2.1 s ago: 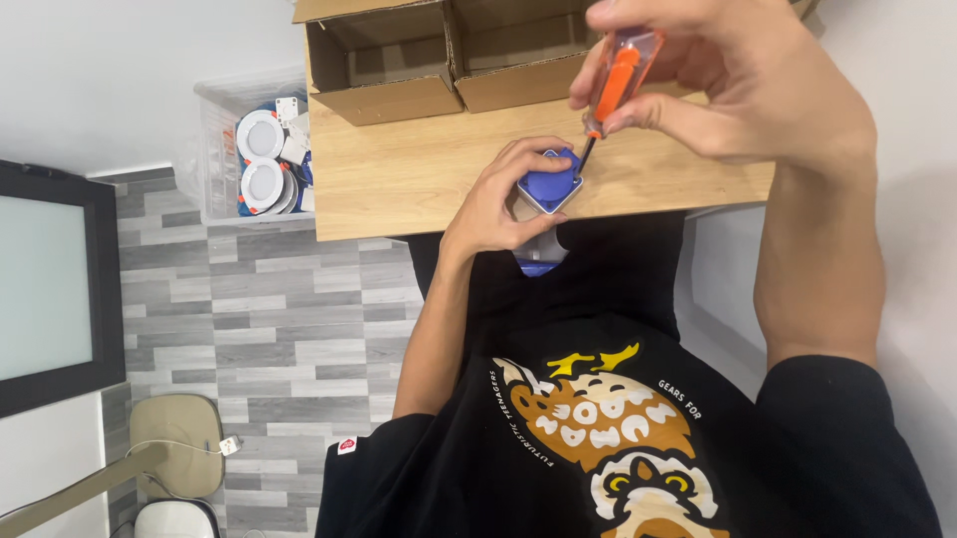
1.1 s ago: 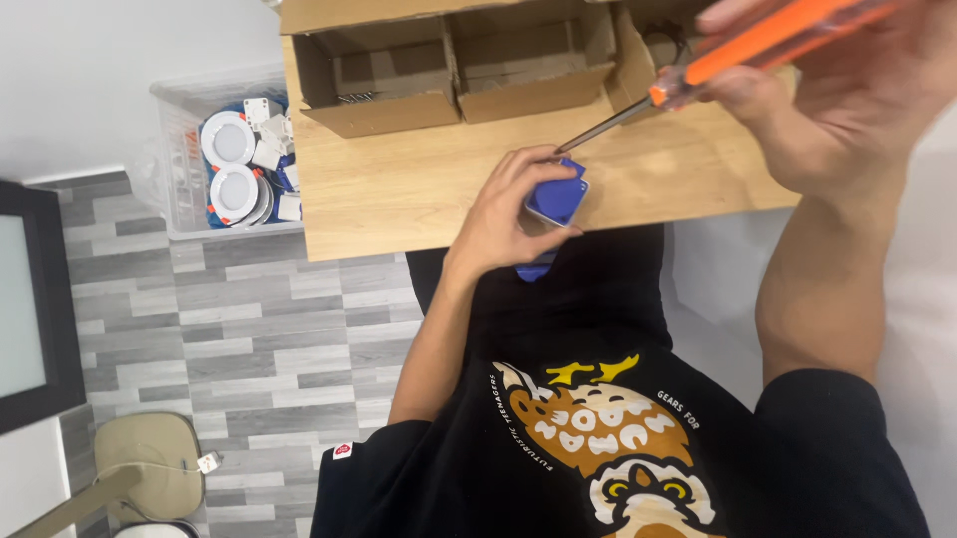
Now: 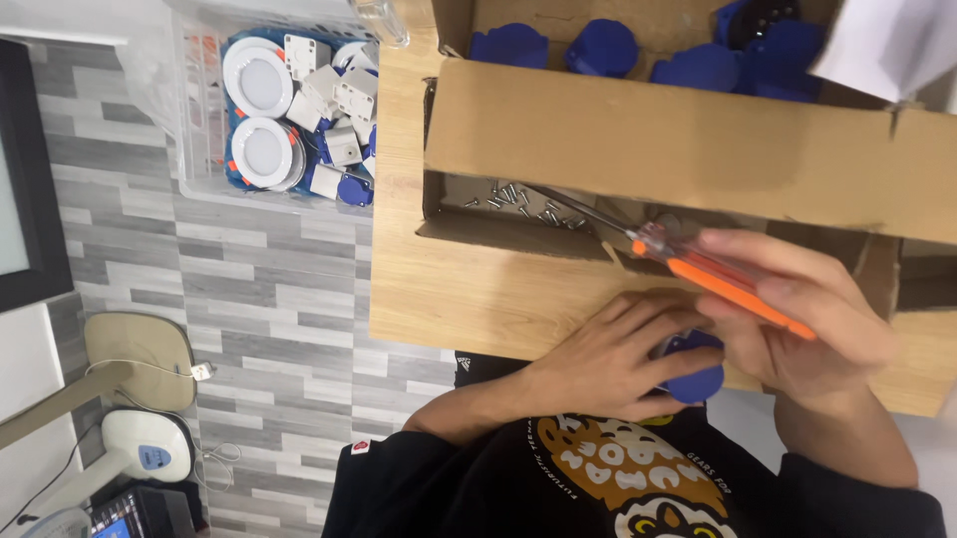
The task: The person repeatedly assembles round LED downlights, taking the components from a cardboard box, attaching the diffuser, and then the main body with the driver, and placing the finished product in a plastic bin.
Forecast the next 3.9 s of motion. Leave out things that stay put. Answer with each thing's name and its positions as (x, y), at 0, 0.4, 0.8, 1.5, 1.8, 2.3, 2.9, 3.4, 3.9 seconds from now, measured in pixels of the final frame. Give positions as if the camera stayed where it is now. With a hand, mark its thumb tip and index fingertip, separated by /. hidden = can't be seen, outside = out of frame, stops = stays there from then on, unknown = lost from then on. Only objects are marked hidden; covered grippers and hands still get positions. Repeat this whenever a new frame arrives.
orange-handled screwdriver: (680, 260) (683, 271) (745, 284) (903, 452) (909, 504) (923, 536) (929, 466) (932, 512) outside
blue-lidded power socket: (689, 366) (683, 368) (689, 376) (692, 397) stops
small silver screw: hidden hidden (534, 190) (627, 363) (638, 416) (673, 448) (664, 393) (721, 426) (748, 457)
left hand: (695, 398)/(713, 353) (685, 400)/(705, 354) (703, 425)/(718, 363) (611, 386)/(606, 339) (634, 410)/(638, 388) (657, 431)/(671, 430) (698, 456)/(710, 435) (676, 418)/(723, 396) (669, 414)/(726, 392)
right hand: (706, 294)/(762, 283) (768, 300)/(725, 261) (808, 327)/(904, 332) outside outside outside outside outside outside/(923, 513)

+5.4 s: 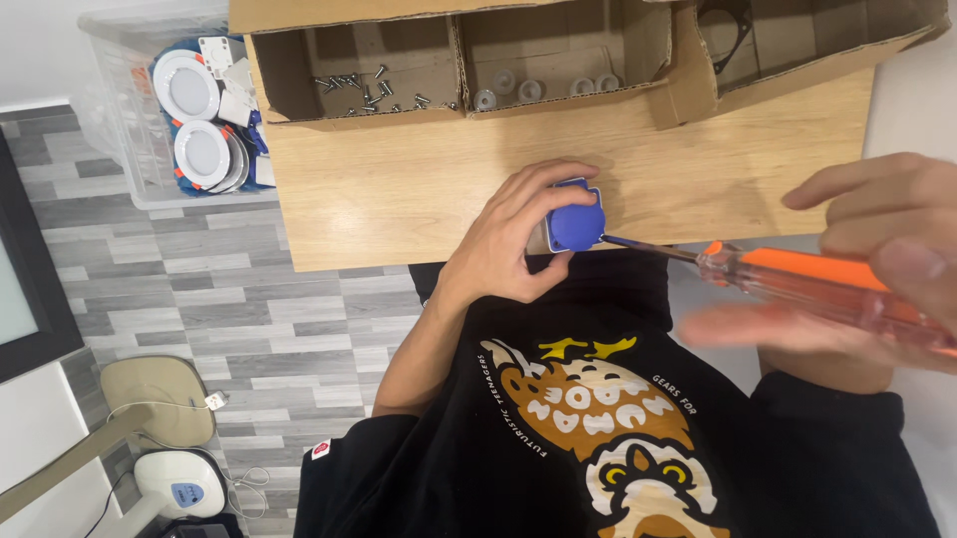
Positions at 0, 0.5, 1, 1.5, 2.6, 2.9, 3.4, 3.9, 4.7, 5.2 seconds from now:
orange-handled screwdriver: (770, 275) (772, 267) (768, 283) (762, 277) (758, 292) (754, 296) (755, 310) (738, 293) (747, 290) (747, 312)
right hand: (713, 336)/(836, 278) (750, 305)/(754, 233) (799, 322)/(830, 297) (813, 302)/(748, 260) (821, 275)/(752, 278) (804, 305)/(805, 278) (818, 368)/(706, 295) (747, 328)/(739, 285) (725, 328)/(770, 297) (800, 343)/(689, 280)

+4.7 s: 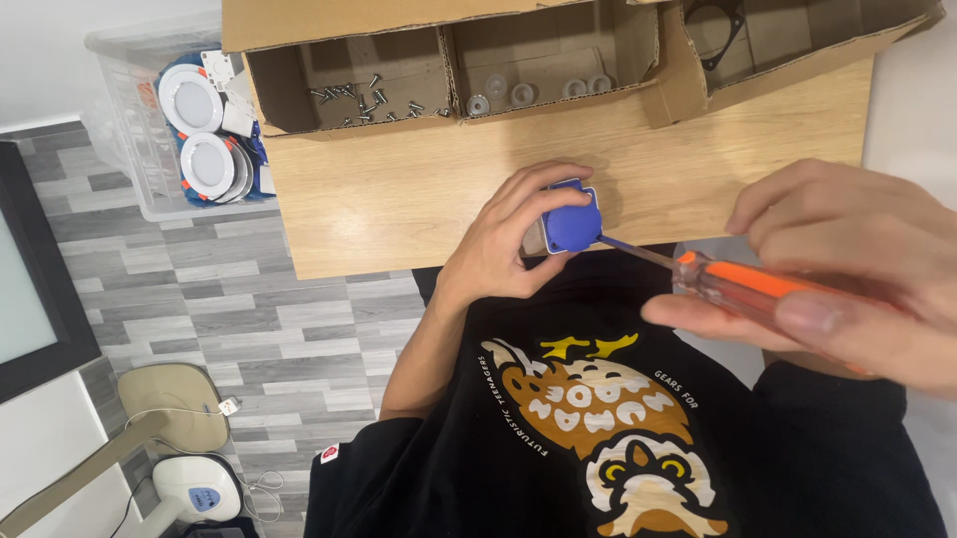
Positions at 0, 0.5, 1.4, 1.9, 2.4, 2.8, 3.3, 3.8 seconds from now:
orange-handled screwdriver: (733, 288) (731, 311) (739, 257) (779, 225) (681, 91) (465, 40) (470, 32) (691, 133)
blue-lidded power socket: (570, 218) (571, 218) (571, 206) (570, 206) (569, 197) (560, 194) (556, 193) (550, 204)
small silver screw: (598, 236) (601, 234) (602, 216) (605, 212) hidden hidden hidden hidden
small silver screw: hidden hidden hidden hidden hidden hidden (310, 34) (441, 119)
left hand: (572, 243)/(587, 200) (575, 244)/(587, 199) (590, 237)/(579, 185) (593, 237)/(577, 187) (587, 238)/(573, 175) (581, 226)/(567, 172) (586, 243)/(570, 173) (480, 206)/(468, 164)
right hand: (711, 328)/(756, 295) (784, 341)/(675, 280) (745, 293)/(721, 225) (789, 255)/(768, 181) (816, 99)/(777, 35) (515, 60)/(550, 1) (522, 49)/outside (818, 164)/(825, 115)

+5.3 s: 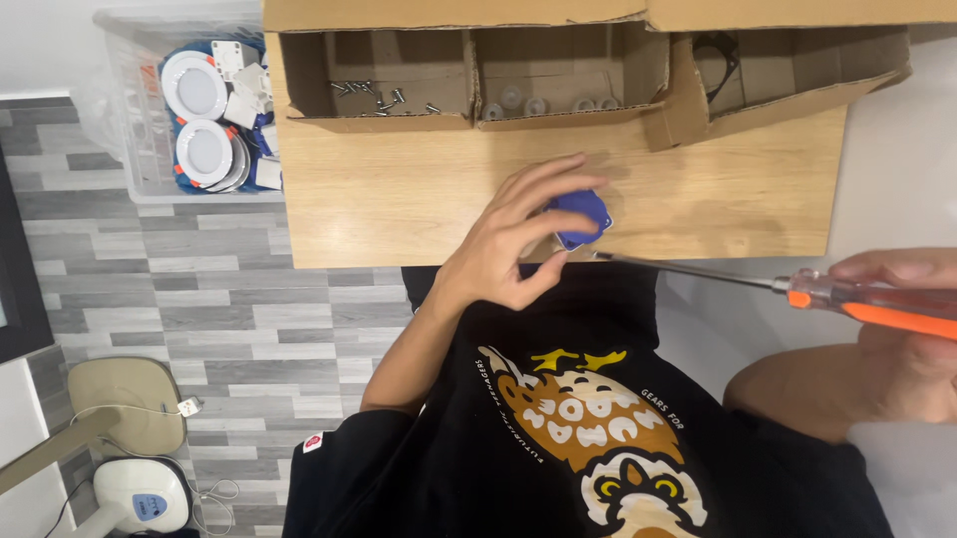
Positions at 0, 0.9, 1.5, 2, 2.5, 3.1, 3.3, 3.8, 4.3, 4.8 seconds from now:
orange-handled screwdriver: (808, 290) (804, 234) (777, 236) (771, 241) (767, 249) (768, 274) (759, 256) (751, 256) (757, 248) (755, 240)
small silver screw: (594, 256) (614, 221) (616, 218) (617, 217) (617, 217) (620, 216) (622, 214) (620, 216) (628, 216) (631, 215)
left hand: (566, 251)/(595, 234) (593, 255)/(599, 188) stops
right hand: (943, 337)/(897, 266) (847, 264)/(841, 221) (828, 227)/(748, 199) (714, 272)/(836, 200) (852, 253)/(739, 244) (852, 290)/(703, 264) (844, 255)/(744, 244) (810, 231)/(788, 307) (742, 287)/(751, 213) (733, 283)/(803, 221)

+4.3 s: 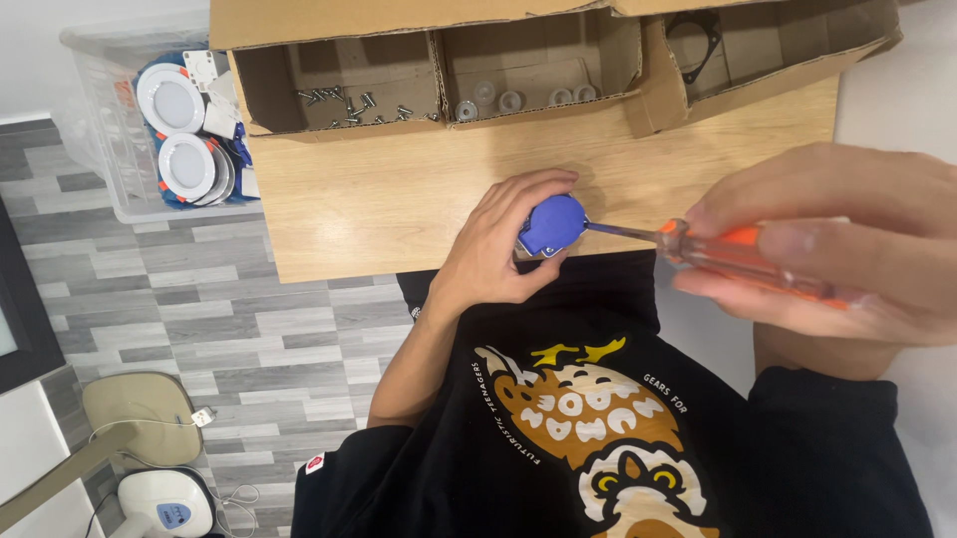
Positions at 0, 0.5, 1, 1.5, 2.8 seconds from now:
right hand: (708, 291)/(706, 219) (697, 289)/(755, 228) (675, 285)/(712, 218) (748, 304)/(679, 204) (719, 302)/(699, 233)

